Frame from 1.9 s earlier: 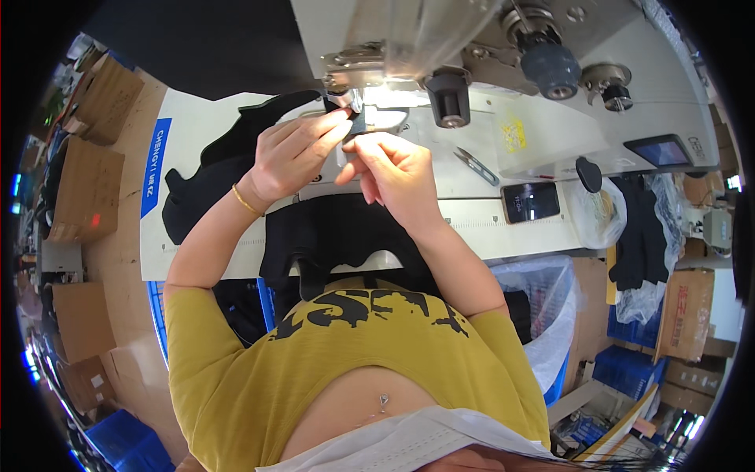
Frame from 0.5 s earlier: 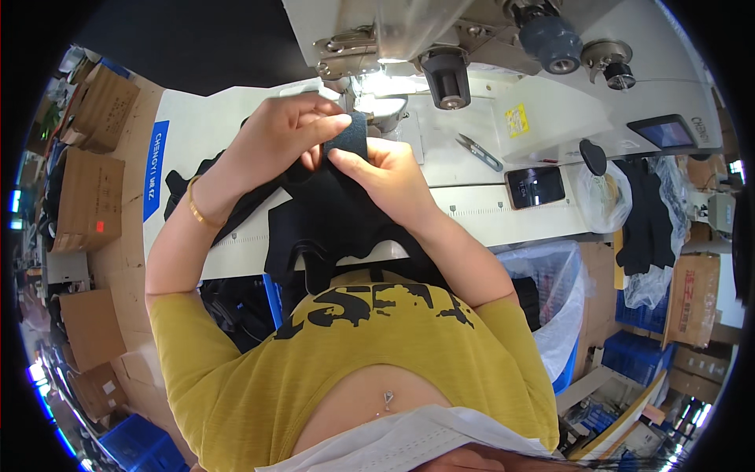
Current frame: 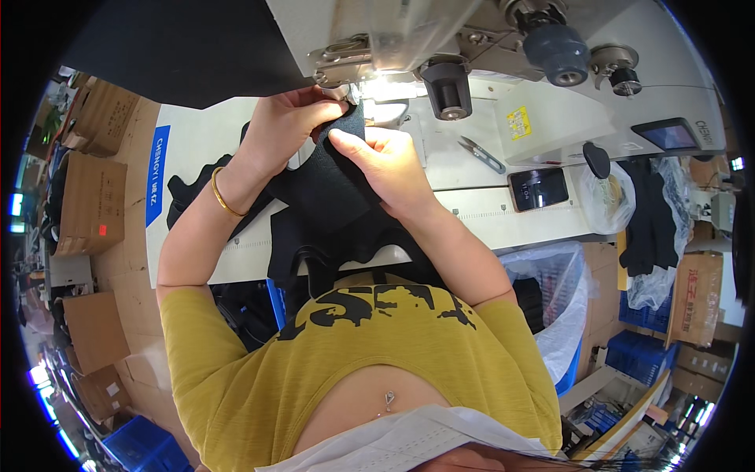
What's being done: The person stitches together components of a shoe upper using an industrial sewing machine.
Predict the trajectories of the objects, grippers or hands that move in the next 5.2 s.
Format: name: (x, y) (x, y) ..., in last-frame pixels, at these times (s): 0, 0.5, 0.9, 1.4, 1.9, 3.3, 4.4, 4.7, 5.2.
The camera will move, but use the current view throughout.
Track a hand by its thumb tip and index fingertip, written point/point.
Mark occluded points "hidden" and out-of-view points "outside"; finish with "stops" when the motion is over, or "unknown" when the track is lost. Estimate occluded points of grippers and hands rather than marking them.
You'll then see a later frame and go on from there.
black fabric shoe upper piece: (314, 189) (336, 165) (305, 144) (293, 118) (300, 122) (205, 195) stops
black fabric shoe upper piece: (352, 240) (352, 240) (352, 240) (352, 240) (352, 240) (311, 143) (259, 128) (247, 130) (264, 162)
left hand: (339, 104)/(343, 97) (330, 191)/(331, 166) (332, 186)/(352, 164) (311, 135)/(339, 113) (314, 134)/(309, 88) (335, 100)/(331, 102) (323, 136)/(341, 115) (327, 114)/(336, 105) (264, 103)/(262, 93)
right hand: (333, 135)/(333, 157) (371, 184)/(365, 203) (367, 158)/(360, 182) (361, 145)/(351, 161) (382, 193)/(394, 185) (364, 152)/(350, 169) (355, 143)/(342, 158) (348, 156)/(335, 167) (309, 242)/(296, 219)

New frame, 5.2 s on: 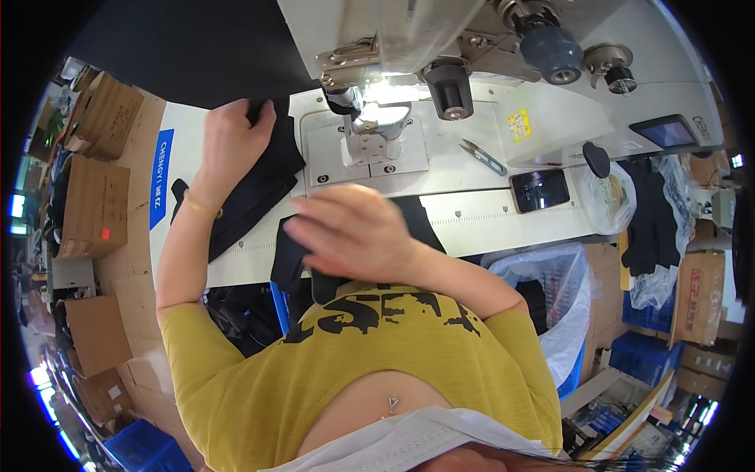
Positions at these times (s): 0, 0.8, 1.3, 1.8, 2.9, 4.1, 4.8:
black fabric shoe upper piece: (269, 165) (325, 188) (343, 161) (312, 132) (278, 142) (215, 209) (215, 209)
black fabric shoe upper piece: (407, 218) (407, 218) (407, 218) (407, 218) (407, 218) (308, 148) (297, 136)
left hand: (268, 107)/(266, 98) (337, 106)/(339, 108) (340, 210)/(354, 183) (326, 174)/(351, 149) (262, 86)/(267, 91) (337, 107)/(341, 102) (340, 192)/(353, 184)
right hand: (313, 244)/(301, 221) (357, 164)/(350, 160) (383, 193)/(371, 204) (370, 150)/(357, 171) (401, 228)/(422, 206) (366, 158)/(361, 165) (374, 182)/(367, 198)

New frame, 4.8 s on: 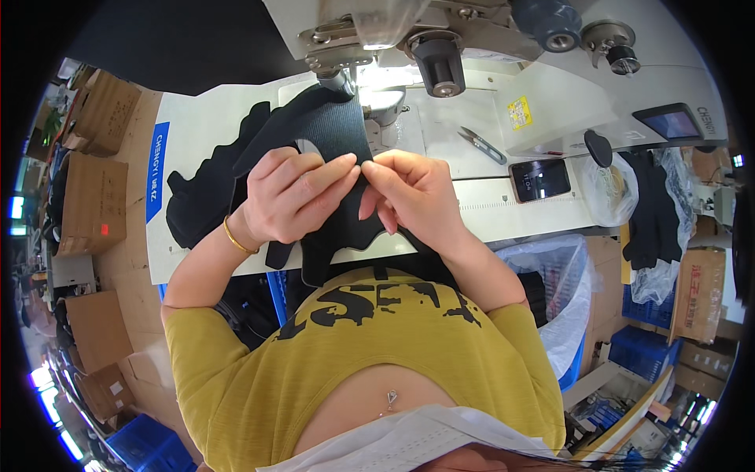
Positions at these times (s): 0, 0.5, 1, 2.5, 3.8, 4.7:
black fabric shoe upper piece: (289, 122) (256, 125) (251, 122) (300, 185) (303, 89) (276, 126)
left hand: (333, 179)/(347, 170) (325, 143)/(342, 121) (322, 106)/(336, 91) (337, 97)/(340, 94) (301, 130)/(333, 102) (309, 156)/(293, 77)
right hand: (368, 167)/(361, 184) (357, 126)/(348, 146) (348, 144)/(337, 156) (327, 137)/(318, 135) (355, 132)/(348, 152) (403, 208)/(413, 183)

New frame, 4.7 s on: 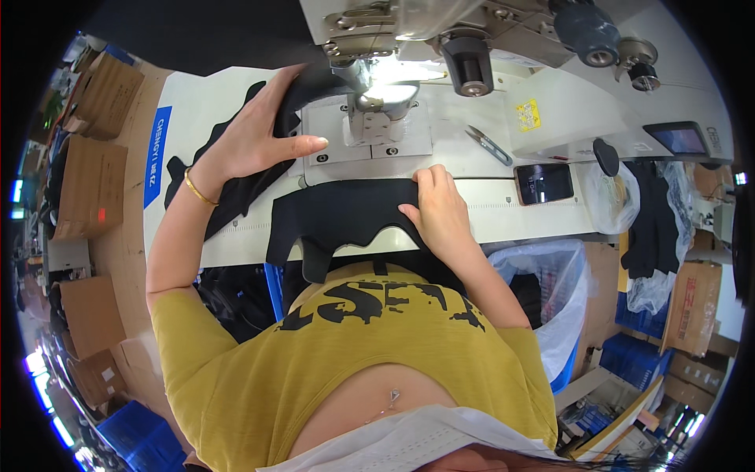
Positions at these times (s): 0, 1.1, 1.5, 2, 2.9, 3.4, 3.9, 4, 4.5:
black fabric shoe upper piece: (287, 112) (215, 148) stops
black fabric shoe upper piece: (350, 209) (317, 120) (298, 117) (312, 96) (270, 154) (328, 181) (324, 169) (323, 174) (321, 126)
left hand: (316, 145)/(304, 64) (348, 88)/(351, 83) (342, 171)/(350, 156) (333, 125)/(353, 110) (287, 87)/(280, 58) (328, 110)/(328, 100) (345, 84)/(348, 84) (344, 85)/(346, 81) (333, 171)/(359, 146)
right hand: (407, 204)/(419, 179) (373, 134)/(362, 145) (379, 170)/(371, 190) (367, 119)/(355, 135) (341, 179)/(336, 173) (358, 170)/(355, 160) (355, 139)/(348, 130) (357, 135)/(349, 132) (375, 150)/(368, 166)

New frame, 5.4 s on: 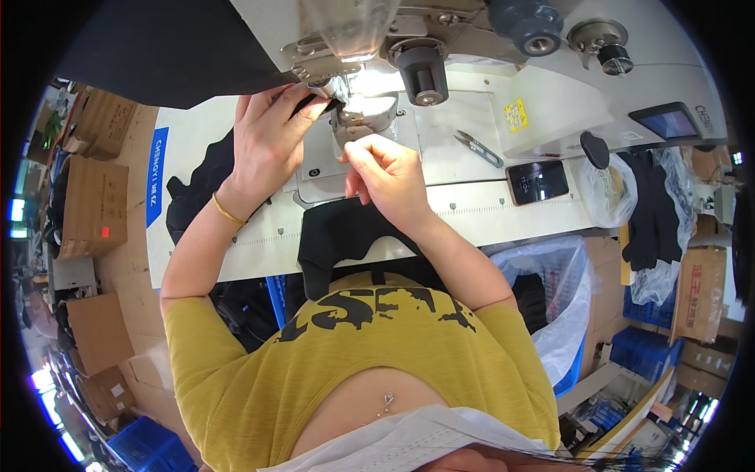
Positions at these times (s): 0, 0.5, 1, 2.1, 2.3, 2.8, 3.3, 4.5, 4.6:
black fabric shoe upper piece: (293, 109) (272, 143) (211, 177) stops
black fabric shoe upper piece: (356, 224) (356, 224) (316, 174) (290, 133) (292, 126) (287, 108) (294, 93) (314, 201) (311, 197)
left hand: (296, 125)/(320, 95) (311, 141)/(290, 76) (333, 144)/(333, 132) (322, 179)/(329, 165) (330, 185)/(342, 174) (316, 134)/(332, 117) (317, 110)/(324, 97) (335, 112)/(335, 109) (334, 107)/(335, 105)
right hand: (350, 150)/(346, 166) (396, 216)/(413, 197) (360, 167)/(360, 155) (370, 184)/(358, 195) (364, 174)/(352, 188) (350, 135)/(337, 148) (346, 147)/(332, 158) (371, 160)/(368, 157) (369, 154)/(364, 153)

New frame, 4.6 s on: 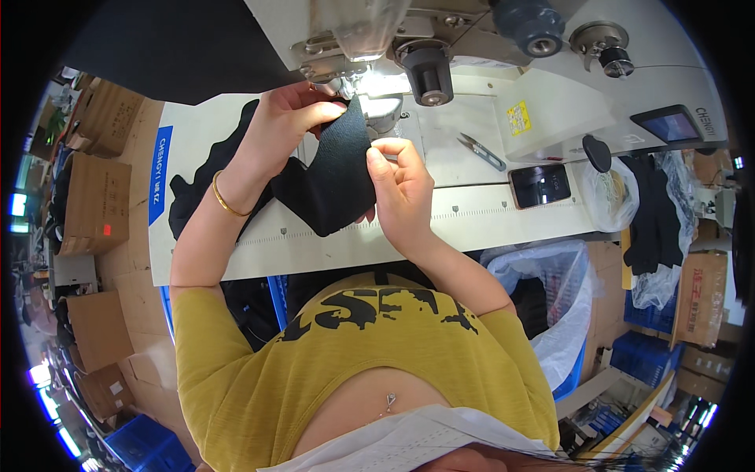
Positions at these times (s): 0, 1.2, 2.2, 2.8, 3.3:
black fabric shoe upper piece: (316, 195) (312, 156) (308, 110) (288, 140) (240, 178)
left hand: (340, 108)/(340, 105) (327, 194)/(345, 176) (309, 123)/(331, 98) (317, 159)/(311, 86) (252, 189)/(224, 132)
right hand: (374, 155)/(369, 153) (368, 175)/(360, 184) (358, 143)/(348, 152) (356, 153)/(346, 163) (317, 170)/(312, 165)

